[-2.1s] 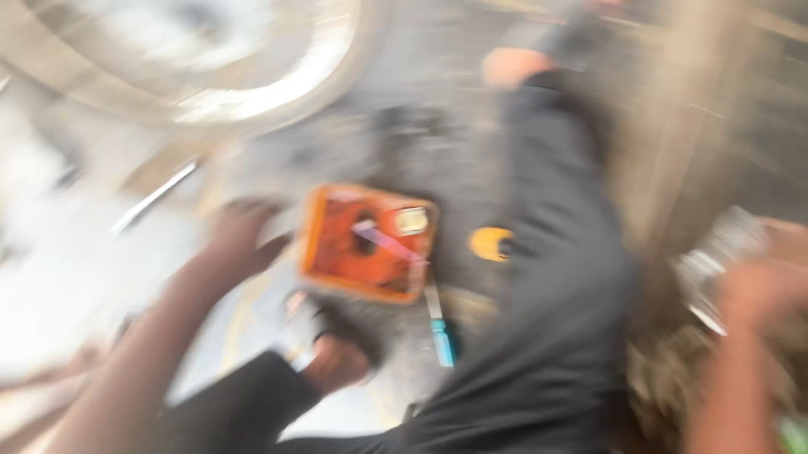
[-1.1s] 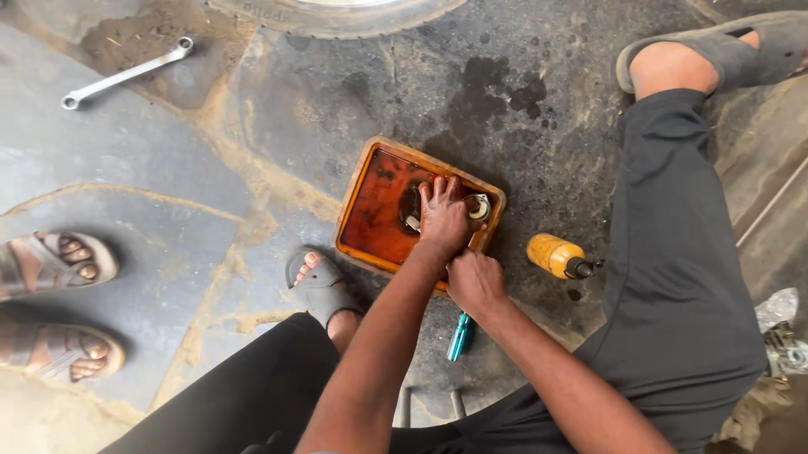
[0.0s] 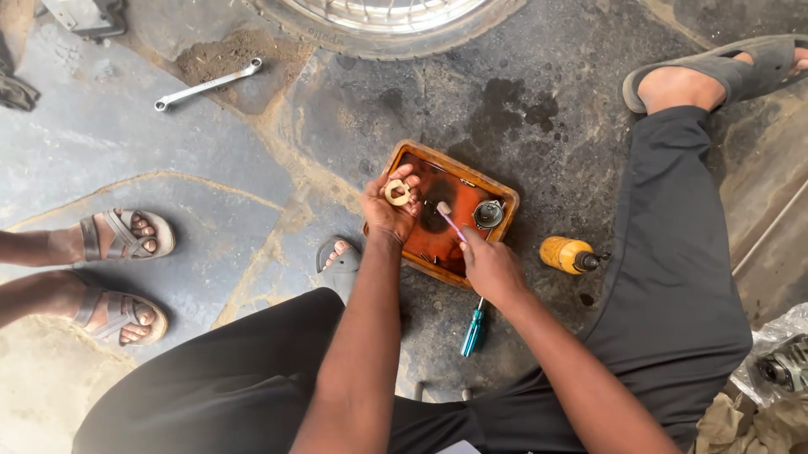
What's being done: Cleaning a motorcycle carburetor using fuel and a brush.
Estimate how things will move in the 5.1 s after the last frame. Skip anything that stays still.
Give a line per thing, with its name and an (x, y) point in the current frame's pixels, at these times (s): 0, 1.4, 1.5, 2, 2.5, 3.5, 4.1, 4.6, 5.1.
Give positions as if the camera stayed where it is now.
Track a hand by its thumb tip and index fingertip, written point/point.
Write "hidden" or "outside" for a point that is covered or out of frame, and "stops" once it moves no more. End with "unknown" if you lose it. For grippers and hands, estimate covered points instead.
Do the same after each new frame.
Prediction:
pink toothbrush: (453, 224) (442, 197) (432, 196) (433, 193) (442, 197) (433, 206) (445, 205) (430, 168) (429, 162)
cream plastic carburetor float: (398, 193) (400, 168) (408, 174) (426, 173) (440, 182) (426, 182) (419, 165) stops
left hand: (384, 172)/(407, 169) (405, 162)/(422, 163) (414, 164)/(430, 168) (442, 161)/(464, 158) (447, 172)/(469, 168) (441, 170)/(460, 160) (424, 149)/(430, 158) (420, 141)/(446, 155) (404, 138)/(465, 133)
right hand: (464, 248)/(466, 230) (461, 235)/(457, 206) (449, 228)/(446, 202) (452, 229)/(452, 205) (452, 235)/(451, 216) (460, 238)/(458, 219) (472, 246)/(467, 221) (460, 233)/(459, 190) (460, 219)/(461, 179)

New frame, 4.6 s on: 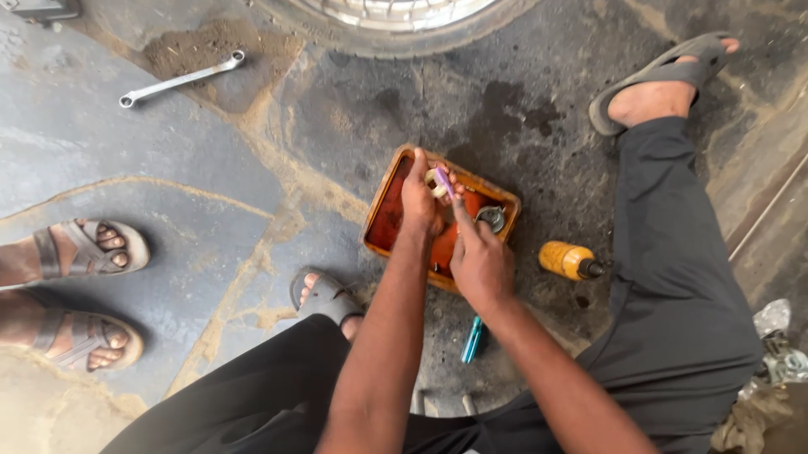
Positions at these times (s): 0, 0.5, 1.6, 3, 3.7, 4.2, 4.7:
pink toothbrush: (448, 188) (455, 184) (464, 220) (460, 237) (443, 219) stops
cream plastic carburetor float: (436, 183) (442, 188) (428, 185) (424, 196) (447, 207) (441, 195) (442, 191)
left hand: (414, 152)/(441, 168) (403, 150)/(462, 146) (424, 162)/(439, 157) (414, 177)/(428, 165) (445, 193)/(433, 143) (439, 185)/(431, 136) (435, 176)/(438, 129)
right hand: (458, 250)/(458, 206) (462, 237)/(464, 196) (485, 258)/(477, 226) (480, 262)/(475, 240) (453, 249)/(450, 226) (454, 253)/(450, 220) (449, 241)/(442, 231)

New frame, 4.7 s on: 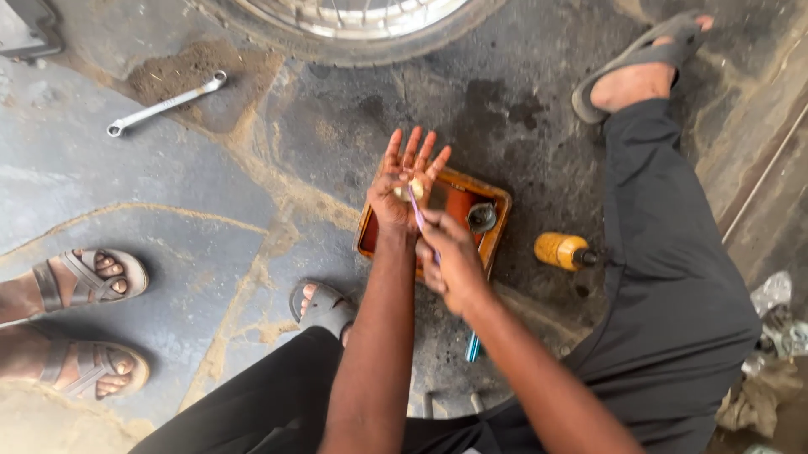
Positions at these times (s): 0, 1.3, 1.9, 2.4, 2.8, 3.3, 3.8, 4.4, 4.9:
pink toothbrush: (418, 212) (444, 216) (443, 203) (442, 190) (429, 193) (442, 254) stops
cream plastic carburetor float: (410, 190) (423, 188) (416, 181) (425, 176) (425, 175) (415, 166) (421, 161) (450, 162) (457, 163)
yellow squeeze bottle: (564, 251) (564, 251) (564, 251) (564, 251) (564, 251) (564, 251) (539, 232) (559, 139) (560, 147)
left hand: (401, 176)/(399, 128) (414, 165)/(419, 167) (376, 146)/(415, 138) (381, 132)/(446, 126) (391, 134)/(439, 119) (406, 145)/(412, 143) (415, 153)/(422, 139) (458, 173)/(457, 154) (464, 171)/(457, 156)
right hand: (422, 239)/(415, 230) (454, 245)/(451, 232) (451, 242)/(453, 218) (452, 233)/(452, 212) (446, 229)/(445, 215) (480, 235)/(493, 216) (541, 249)/(556, 225) (534, 145)/(576, 112) (520, 154)/(575, 118)

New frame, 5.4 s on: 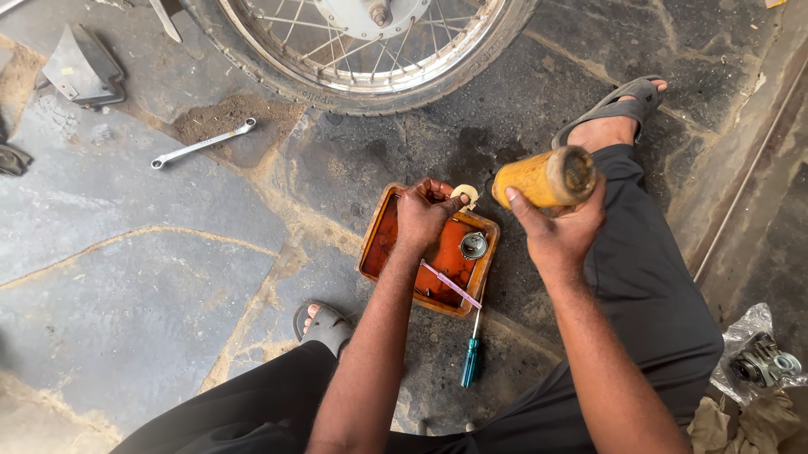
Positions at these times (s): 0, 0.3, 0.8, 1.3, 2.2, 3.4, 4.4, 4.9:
cream plastic carburetor float: (465, 197) (464, 197) (454, 193) (454, 195) (432, 189) (431, 97) (725, 391) (725, 391)
yellow squeeze bottle: (543, 179) (542, 174) (533, 177) (530, 155) (513, 229) (559, 298) stops
left hand: (464, 199)/(452, 195) (461, 197)/(451, 190) (450, 195)/(450, 198) (450, 199)/(452, 197) (426, 188)/(422, 185) (422, 111)/(413, 103) (758, 369)/(754, 361) (456, 205)/(445, 209)
right hand: (515, 192)/(562, 163) (514, 185)/(560, 158) (505, 190)/(552, 162) (504, 170)/(552, 139) (511, 212)/(506, 220) (697, 277)/(706, 273) outside (596, 156)/(593, 166)

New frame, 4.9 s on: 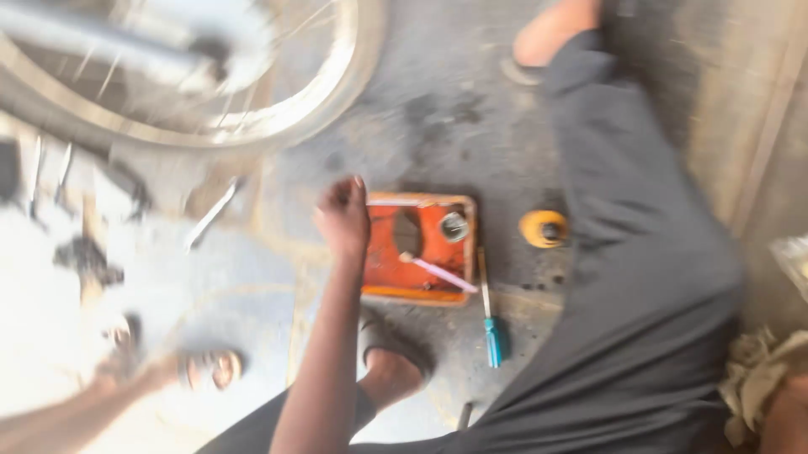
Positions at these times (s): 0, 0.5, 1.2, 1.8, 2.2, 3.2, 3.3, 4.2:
pink toothbrush: (439, 272) (439, 272) (428, 282) (424, 259) (421, 249) (426, 249) (419, 247) (397, 255)
tiny metal carburetor part: hidden hidden hidden (356, 222) (379, 263) (397, 256) (390, 252) (395, 234)
left hand: (367, 177)/(363, 184) (434, 221)/(434, 208) (429, 212)/(415, 208) (355, 220)/(361, 231) (375, 262)/(375, 257) (392, 250)/(391, 253) (388, 251)/(386, 253) (394, 229)/(399, 230)

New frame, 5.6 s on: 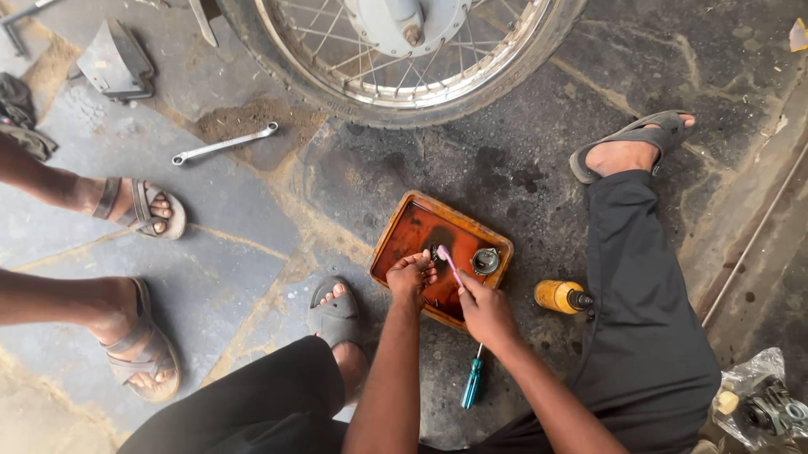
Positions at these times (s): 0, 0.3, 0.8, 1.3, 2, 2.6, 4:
pink toothbrush: (452, 266) (437, 279) (457, 263) (442, 276) (447, 275) (453, 280) (452, 283)
right hand: (458, 291)/(456, 272) (442, 301)/(443, 281) (462, 286)/(465, 270) (447, 303)/(448, 283) (448, 307)/(454, 285) (459, 299)/(461, 280) (460, 306)/(461, 285)

